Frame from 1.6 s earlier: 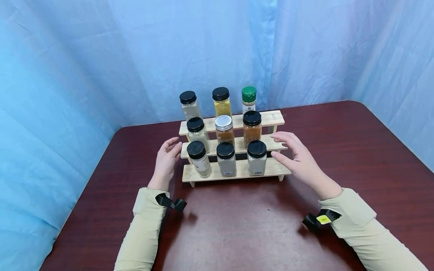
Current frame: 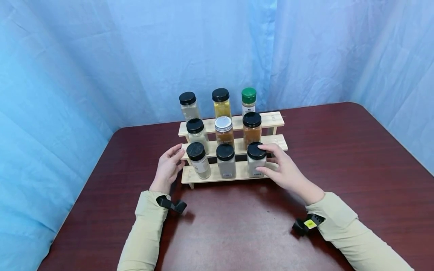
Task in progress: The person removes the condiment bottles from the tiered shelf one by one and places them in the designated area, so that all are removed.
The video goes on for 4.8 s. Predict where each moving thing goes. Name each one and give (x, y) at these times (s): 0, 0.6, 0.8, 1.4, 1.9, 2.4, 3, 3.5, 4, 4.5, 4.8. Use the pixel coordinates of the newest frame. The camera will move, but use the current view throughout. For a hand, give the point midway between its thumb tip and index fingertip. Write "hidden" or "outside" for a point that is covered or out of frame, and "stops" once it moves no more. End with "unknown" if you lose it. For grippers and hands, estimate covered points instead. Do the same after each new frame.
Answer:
square black-lidded jar of pale spice: (256, 160) (257, 160) (257, 160) (256, 159) (269, 160) (295, 157) (306, 146) (303, 137) (302, 131) stops
right hand: (261, 157) (260, 158) (261, 158) (261, 158) (273, 161) (301, 156) (313, 144) (308, 134) (306, 128) (306, 126) (305, 125)

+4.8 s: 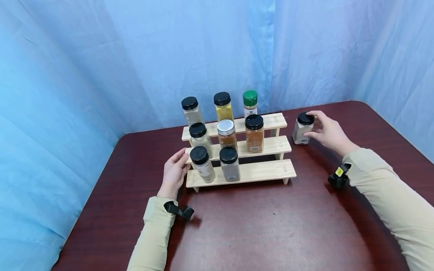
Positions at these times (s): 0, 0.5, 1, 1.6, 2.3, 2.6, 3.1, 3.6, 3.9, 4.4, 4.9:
right hand: (308, 125) (308, 125) (311, 121) (310, 127) (293, 138) (280, 144) (260, 153) (242, 159) (237, 160) (233, 164) (232, 162)

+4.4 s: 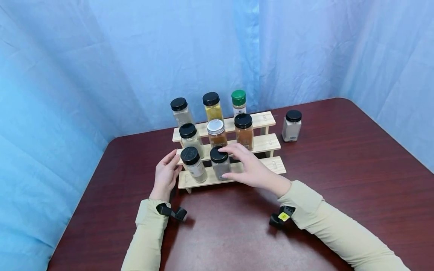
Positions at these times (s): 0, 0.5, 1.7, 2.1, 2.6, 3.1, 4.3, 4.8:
square black-lidded jar of gray spice: (220, 163) (221, 163) (221, 164) (227, 163) (245, 168) (266, 166) (315, 140) (320, 135)
right hand: (224, 163) (223, 162) (224, 161) (231, 161) (249, 167) (270, 166) (322, 137) (326, 132)

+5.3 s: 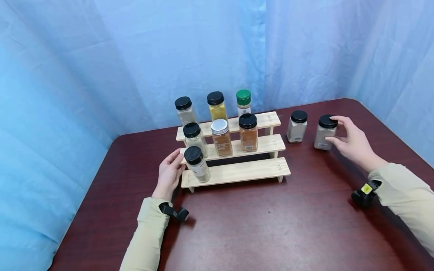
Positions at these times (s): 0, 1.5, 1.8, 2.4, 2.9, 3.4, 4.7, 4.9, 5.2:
square black-lidded jar of gray spice: (325, 132) (318, 126) stops
right hand: (331, 129) (325, 122) (325, 120) (325, 120) (325, 121) (327, 119) (280, 131) (262, 138) (241, 147)

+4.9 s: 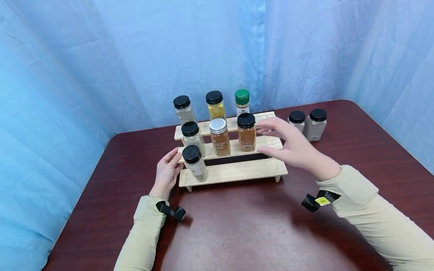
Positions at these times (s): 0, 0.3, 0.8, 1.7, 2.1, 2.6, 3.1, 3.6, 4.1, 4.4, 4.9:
round black-lidded spice jar with white label: (195, 163) (195, 163) (195, 163) (194, 163) (195, 163) (194, 163) (194, 165) (195, 166) (198, 165) (205, 165) (225, 162)
right hand: (260, 137) (239, 146) (212, 156) (198, 164) (197, 165) (196, 164) (196, 165) (198, 165) (202, 165) (209, 165) (228, 163)

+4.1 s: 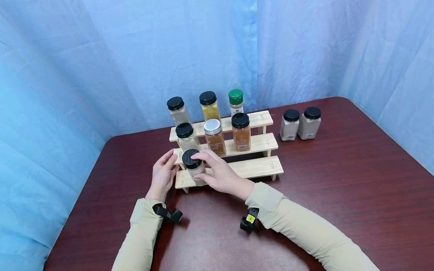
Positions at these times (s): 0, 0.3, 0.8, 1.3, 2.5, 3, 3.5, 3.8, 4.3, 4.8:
round black-lidded spice jar with white label: (195, 166) (202, 166) (221, 162) (239, 162) (280, 155) (299, 150) (321, 143) (330, 138) (333, 132) (335, 127)
right hand: (197, 166) (204, 166) (223, 163) (242, 162) (285, 154) (304, 146) (325, 139) (335, 134) (340, 128) (341, 122)

